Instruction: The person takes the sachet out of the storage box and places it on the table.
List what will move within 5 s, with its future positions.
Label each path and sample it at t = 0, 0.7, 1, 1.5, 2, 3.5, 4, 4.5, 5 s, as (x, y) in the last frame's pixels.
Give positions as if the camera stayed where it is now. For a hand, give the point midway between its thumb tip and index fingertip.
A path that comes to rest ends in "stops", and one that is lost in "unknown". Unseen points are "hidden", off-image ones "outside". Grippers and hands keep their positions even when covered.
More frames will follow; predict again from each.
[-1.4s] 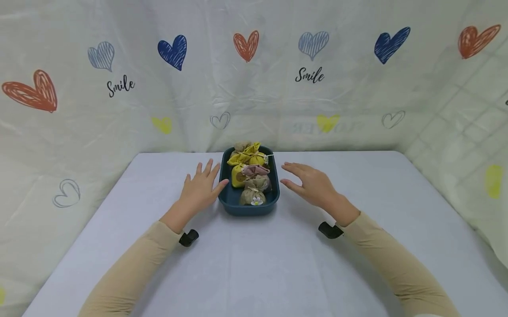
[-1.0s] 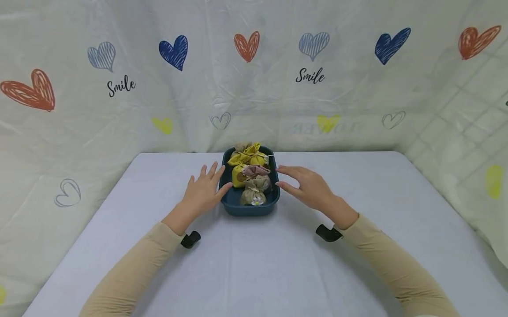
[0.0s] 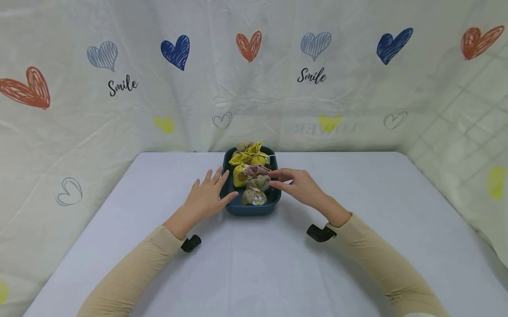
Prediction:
beige sachet with white flower: (255, 193) (255, 193) (255, 193) (255, 193) (255, 194) (253, 191) (253, 190) (256, 188) (262, 185)
right hand: (276, 180) (271, 182) (271, 182) (270, 183) (270, 185) (266, 179) (266, 175) (270, 170) (280, 168)

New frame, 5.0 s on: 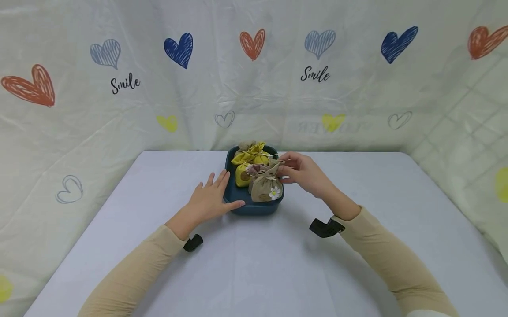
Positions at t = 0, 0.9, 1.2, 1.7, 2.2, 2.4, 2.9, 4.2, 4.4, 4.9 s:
beige sachet with white flower: (266, 184) (286, 176) (294, 179) (312, 179) (327, 177) (330, 176) (338, 173) (348, 168) stops
right hand: (284, 167) (305, 158) (314, 159) (331, 161) (345, 159) (348, 158) (357, 156) (369, 153) stops

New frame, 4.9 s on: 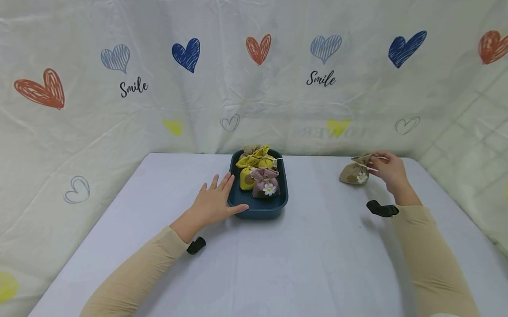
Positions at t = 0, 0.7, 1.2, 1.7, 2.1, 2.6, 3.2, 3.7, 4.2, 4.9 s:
right hand: (377, 156) (379, 155) (380, 157) (383, 158) (381, 157) (375, 153) (360, 150) (345, 153) (328, 161) (301, 174)

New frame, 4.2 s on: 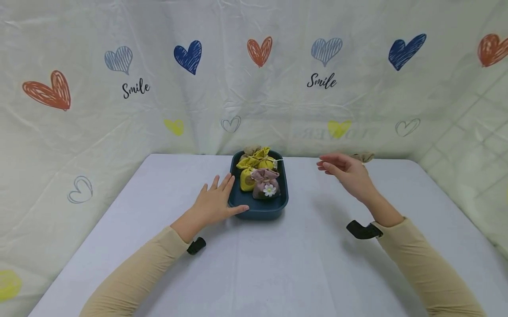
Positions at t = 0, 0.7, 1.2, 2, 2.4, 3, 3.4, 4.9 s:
pink sachet with white flower: (266, 187) (266, 187) (266, 187) (266, 187) (266, 187) (266, 186) (266, 185) (269, 176)
right hand: (328, 163) (301, 175) (291, 172) (283, 171) (279, 175) (279, 175) (278, 171) (283, 160)

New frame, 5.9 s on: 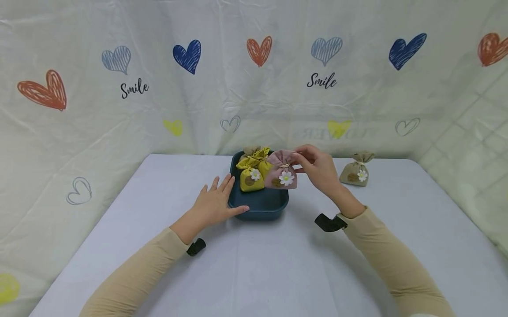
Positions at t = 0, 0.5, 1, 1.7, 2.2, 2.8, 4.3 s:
pink sachet with white flower: (281, 173) (293, 172) (306, 172) (326, 174) (338, 175) (354, 177) (379, 178)
right hand: (299, 154) (312, 154) (325, 154) (345, 155) (360, 158) (379, 158) (407, 161)

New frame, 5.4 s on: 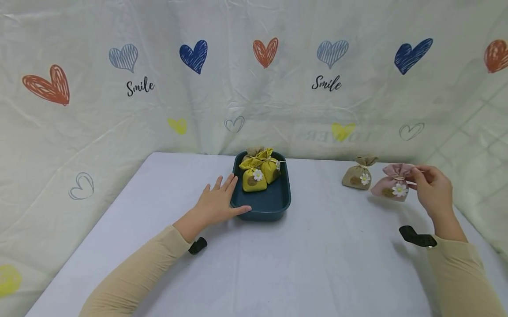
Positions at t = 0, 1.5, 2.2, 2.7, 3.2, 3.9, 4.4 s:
right hand: (419, 169) (420, 168) (419, 168) (416, 170) (424, 168) (431, 163) (432, 158)

